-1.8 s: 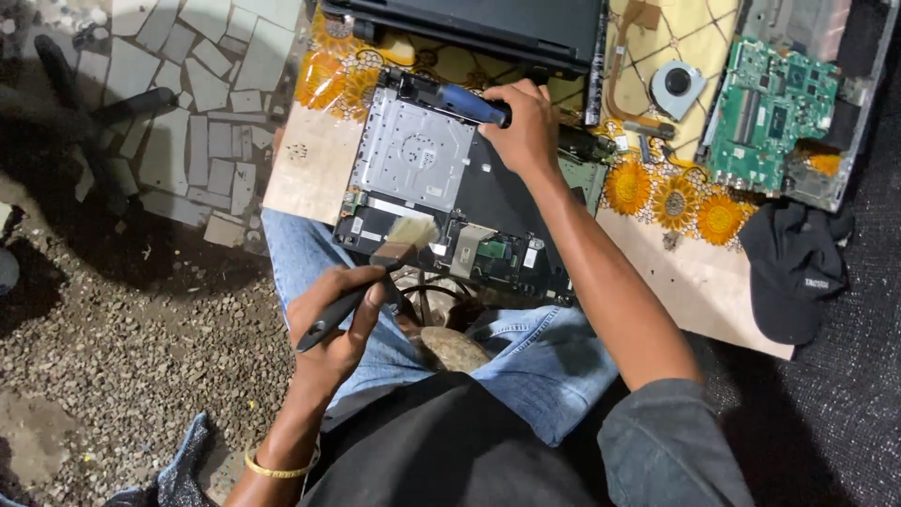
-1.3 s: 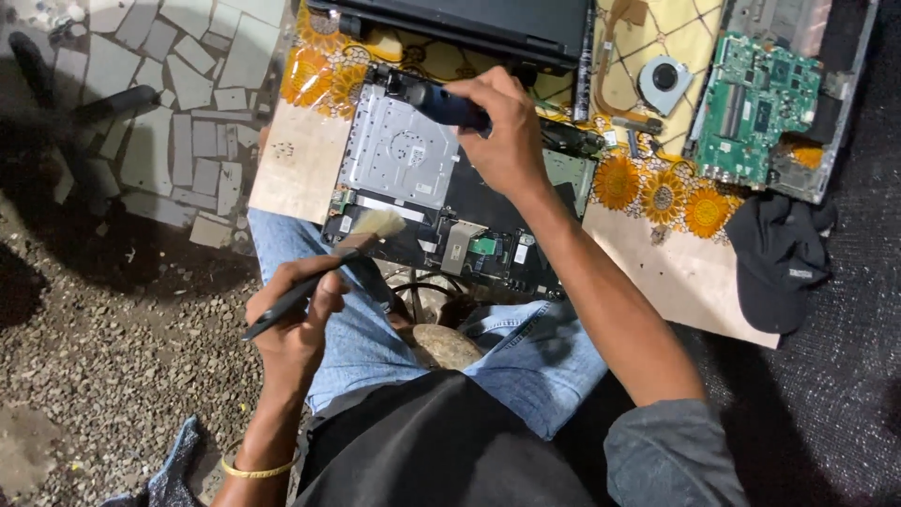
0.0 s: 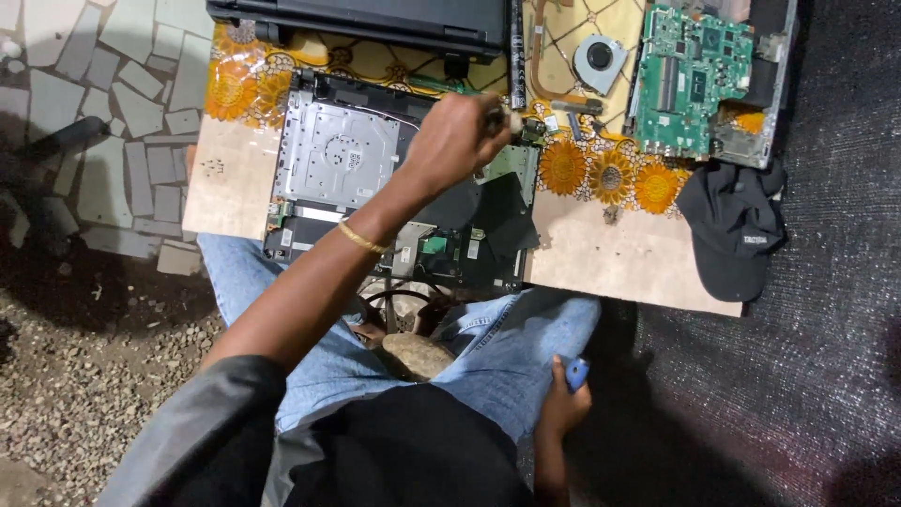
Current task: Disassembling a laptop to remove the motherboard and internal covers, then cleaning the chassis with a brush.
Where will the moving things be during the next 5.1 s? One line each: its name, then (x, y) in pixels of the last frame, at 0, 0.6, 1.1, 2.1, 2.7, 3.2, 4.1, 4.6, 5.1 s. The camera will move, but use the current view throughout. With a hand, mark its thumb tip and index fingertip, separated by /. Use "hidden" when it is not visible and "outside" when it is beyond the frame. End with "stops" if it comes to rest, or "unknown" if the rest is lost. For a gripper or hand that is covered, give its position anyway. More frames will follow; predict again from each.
black-handled paintbrush: (501, 121) (375, 73) (359, 109) (485, 154) (486, 162) (496, 186) (499, 230) (501, 232) (490, 274)
blue screwdriver: (576, 375) (576, 373) (572, 371) (581, 365) (555, 233) (619, 270) (625, 265) stops
thin black cover plate: (505, 214) (505, 214) (505, 214) (505, 214) (514, 218) (598, 297) (591, 275) stops
left hand: (503, 122)/(498, 123) (380, 62)/(371, 72) (360, 111)/(364, 111) (492, 156)/(491, 158) (491, 178)/(493, 167) (508, 197)/(510, 185) (498, 247)/(496, 238) (503, 242)/(505, 241) (513, 264)/(507, 270)
right hand: (558, 361)/(556, 370) (558, 359)/(554, 374) (555, 359)/(554, 373) (561, 351)/(560, 366) (530, 235)/(547, 240) (597, 275)/(591, 276) (601, 280)/(606, 273) stops

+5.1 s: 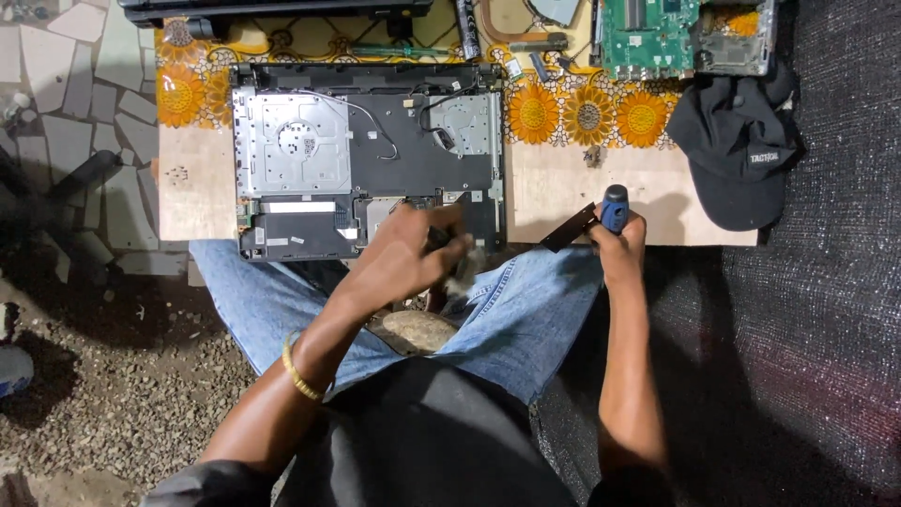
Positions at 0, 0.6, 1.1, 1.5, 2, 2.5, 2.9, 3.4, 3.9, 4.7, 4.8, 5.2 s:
black-handled paintbrush: (443, 251) (424, 251) (411, 272) (432, 263) (360, 281) (309, 290) (361, 293) (188, 313) (367, 281) (420, 296) (448, 285) (461, 258)
left hand: (465, 236)/(462, 243) (432, 266)/(432, 273) (422, 277)/(420, 286) (436, 281)/(438, 275) (360, 299)/(371, 296) (317, 309)/(333, 291) (379, 312)/(393, 303) (210, 317)/(212, 301) (370, 317)/(382, 298) (422, 318)/(431, 313) (442, 316)/(451, 310) (468, 284)/(464, 282)

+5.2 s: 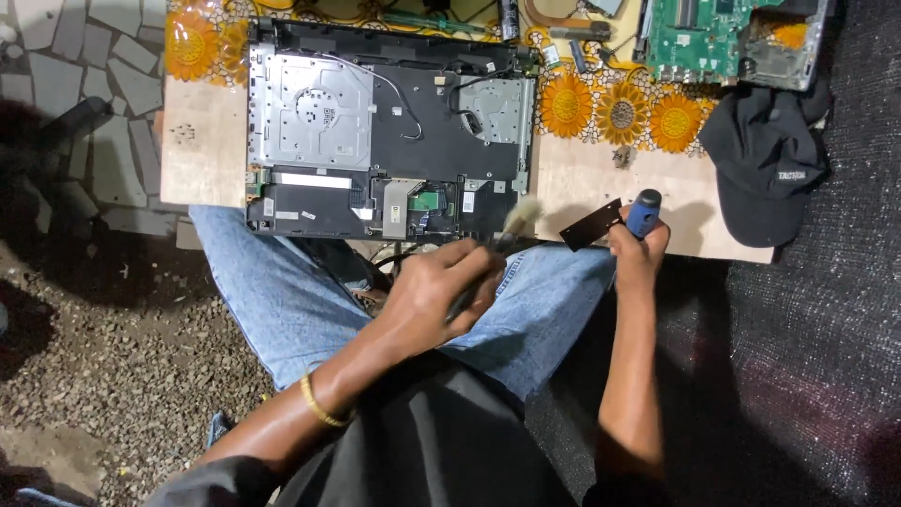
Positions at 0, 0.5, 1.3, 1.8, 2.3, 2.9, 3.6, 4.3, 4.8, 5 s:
black-handled paintbrush: (487, 256) (499, 242) (490, 195) (493, 210) (472, 126) (476, 92) (505, 46) (401, 55) (443, 34) outside
blue screwdriver: (643, 215) (641, 213) (642, 215) (641, 216) (638, 212) (639, 216) (645, 216) (643, 206) (632, 205) (628, 201)
thin black cover plate: (593, 225) (589, 224) (591, 224) (588, 226) (584, 222) (583, 224) (591, 228) (587, 219) (577, 218) (576, 216)
left hand: (492, 284)/(487, 281) (514, 248)/(506, 251) (500, 209)/(491, 216) (512, 212)/(501, 221) (484, 122)/(478, 131) (496, 114)/(488, 102) (509, 67)/(521, 52) (413, 77)/(419, 63) (451, 40)/(451, 39) outside/(491, 1)

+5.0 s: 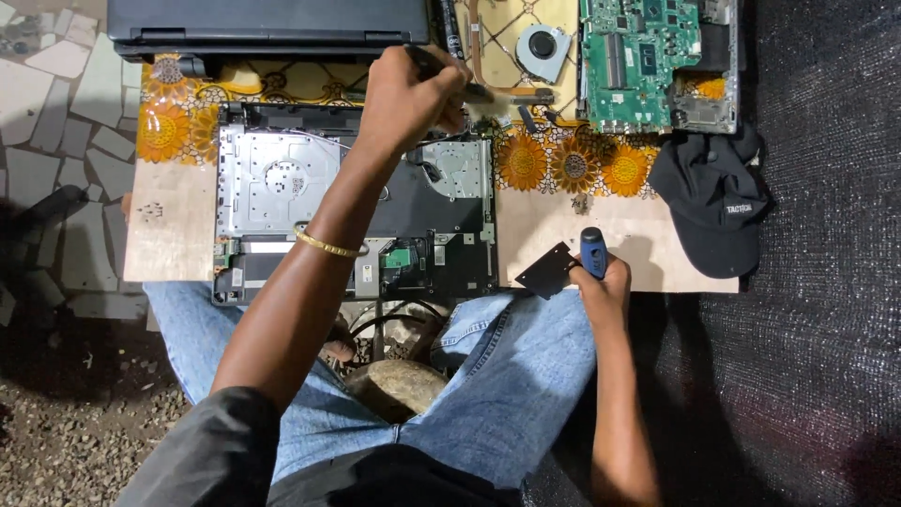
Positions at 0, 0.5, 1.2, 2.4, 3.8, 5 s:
black-handled paintbrush: (453, 79) (397, 78) (268, 99) (187, 137) (177, 258) (305, 310)
left hand: (451, 84)/(450, 91) (406, 78)/(410, 74) (265, 84)/(273, 84) (183, 108)/(187, 135) (196, 230)/(178, 255) (319, 306)/(314, 301)
right hand: (577, 272)/(577, 267) (578, 271)/(577, 270) (573, 269)/(579, 278) (577, 268)/(577, 273) (583, 268)/(596, 276) (588, 269)/(594, 272)

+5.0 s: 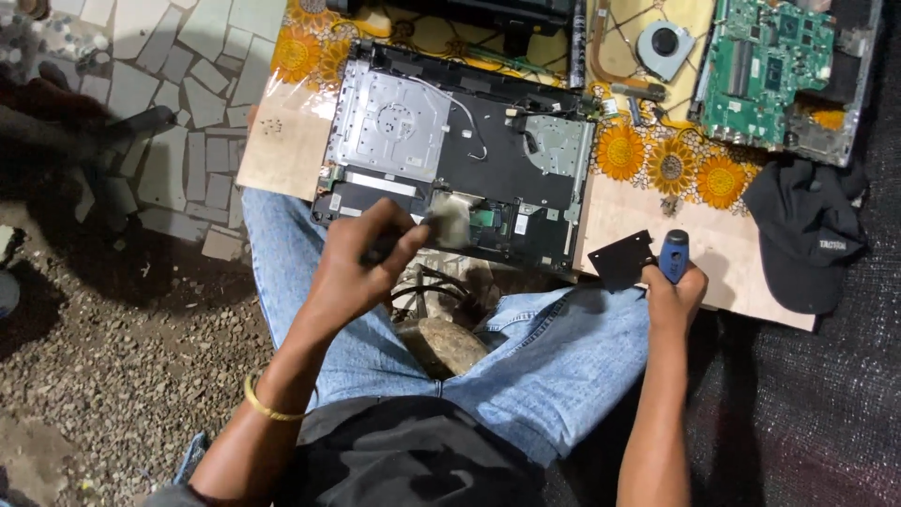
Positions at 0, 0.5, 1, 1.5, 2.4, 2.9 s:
black-handled paintbrush: (408, 234) (391, 272) (345, 248) (279, 157) (530, 160) (499, 160)
thin black cover plate: (624, 261) (637, 222) (623, 213) (613, 214) stops
left hand: (418, 234)/(412, 231) (403, 265)/(407, 260) (340, 244)/(343, 240) (295, 185)/(292, 163) (519, 176)/(516, 146) (407, 229)/(410, 207)
right hand: (648, 272)/(654, 275) (645, 251)/(660, 257) (636, 243)/(652, 232) (635, 242)/(649, 232) (632, 245)/(644, 239) (636, 252)/(638, 241)

